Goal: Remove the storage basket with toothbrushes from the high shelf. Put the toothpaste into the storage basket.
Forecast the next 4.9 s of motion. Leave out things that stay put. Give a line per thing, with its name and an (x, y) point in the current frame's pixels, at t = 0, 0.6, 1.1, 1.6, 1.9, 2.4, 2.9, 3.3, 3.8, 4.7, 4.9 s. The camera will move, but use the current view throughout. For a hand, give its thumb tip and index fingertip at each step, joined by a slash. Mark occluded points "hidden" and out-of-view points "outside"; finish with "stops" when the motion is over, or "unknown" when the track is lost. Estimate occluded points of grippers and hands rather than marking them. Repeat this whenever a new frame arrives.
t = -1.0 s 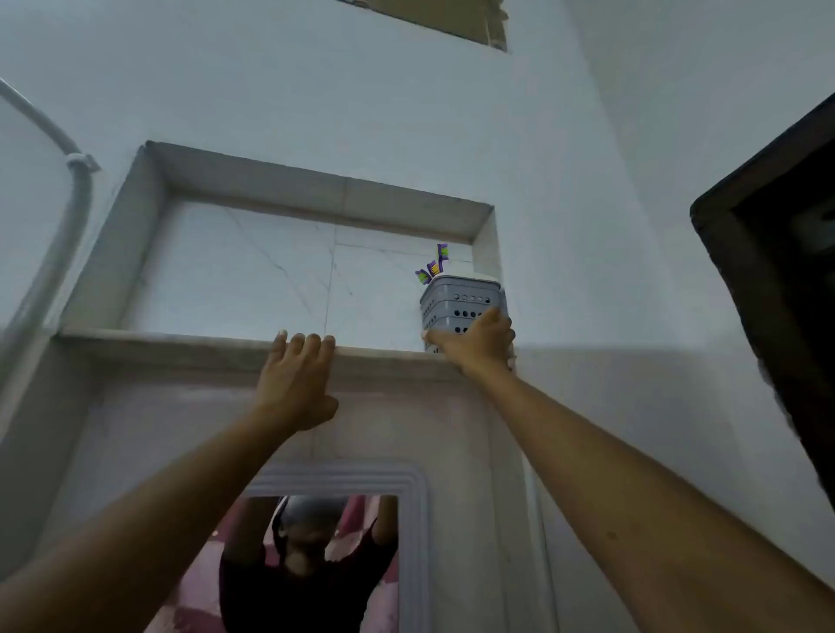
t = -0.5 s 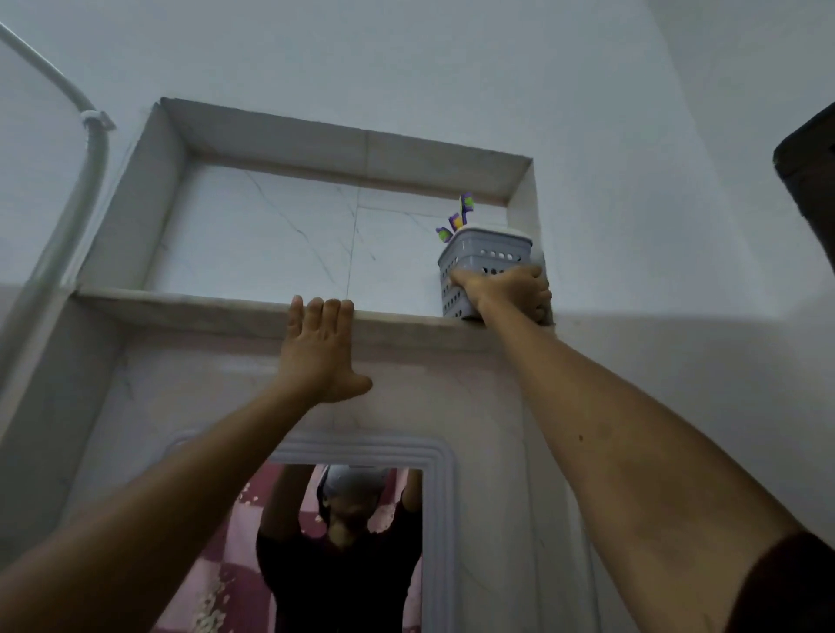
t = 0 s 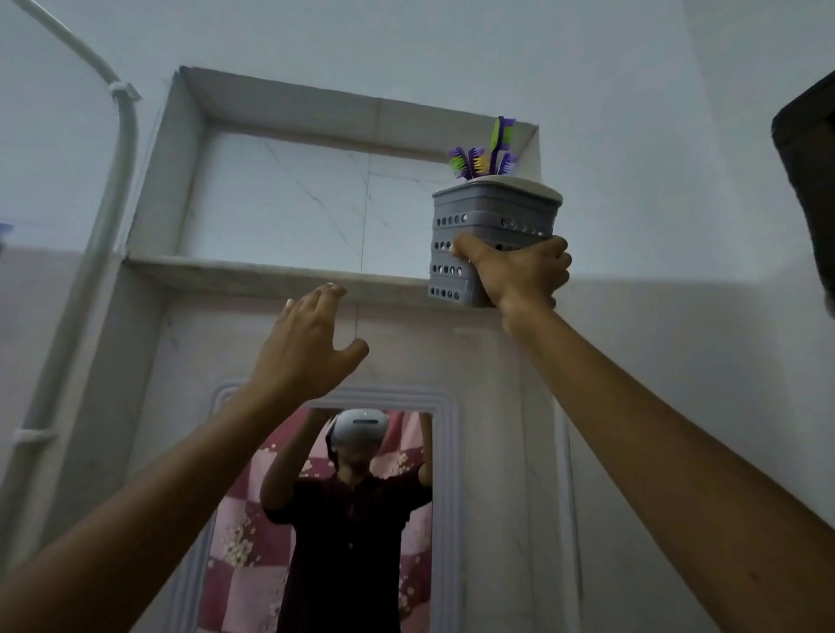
gray storage basket with toothbrushes: (493, 241) outside outside outside outside outside outside outside outside outside outside
left hand: (366, 340)/(344, 284) outside outside outside outside outside outside outside outside outside outside
right hand: (456, 240)/(534, 241) outside outside outside outside outside outside outside outside outside outside

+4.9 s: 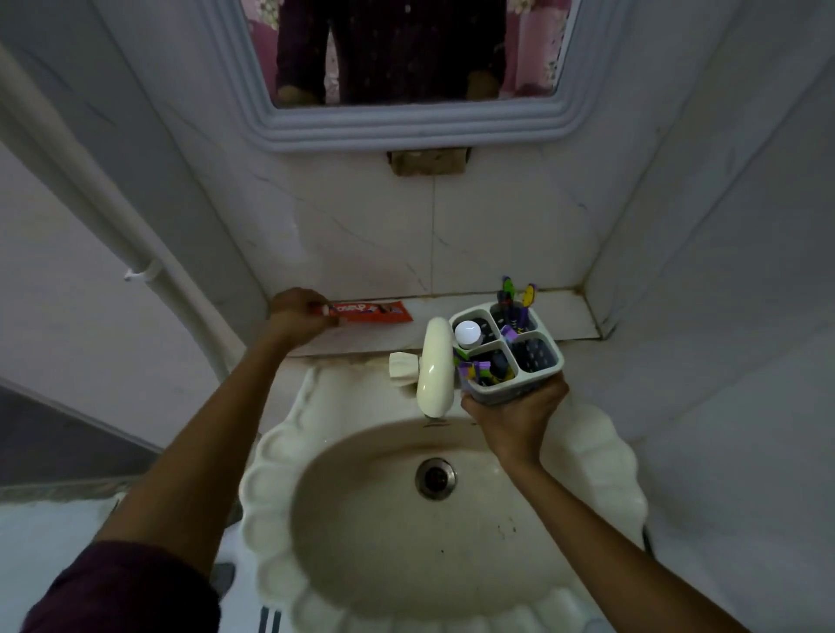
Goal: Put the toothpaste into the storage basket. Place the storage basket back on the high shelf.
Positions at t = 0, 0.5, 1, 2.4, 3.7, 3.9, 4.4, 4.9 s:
red toothpaste tube with red cap: (363, 312) (519, 260) (590, 331) (541, 319) hidden hidden hidden hidden
left hand: (343, 319)/(330, 310) (504, 203)/(467, 201) (584, 263)/(532, 269) (382, 284)/(366, 266) unknown
right hand: (456, 394)/(532, 362) (457, 398)/(529, 362) (459, 397)/(537, 355) (461, 372)/(531, 341) unknown

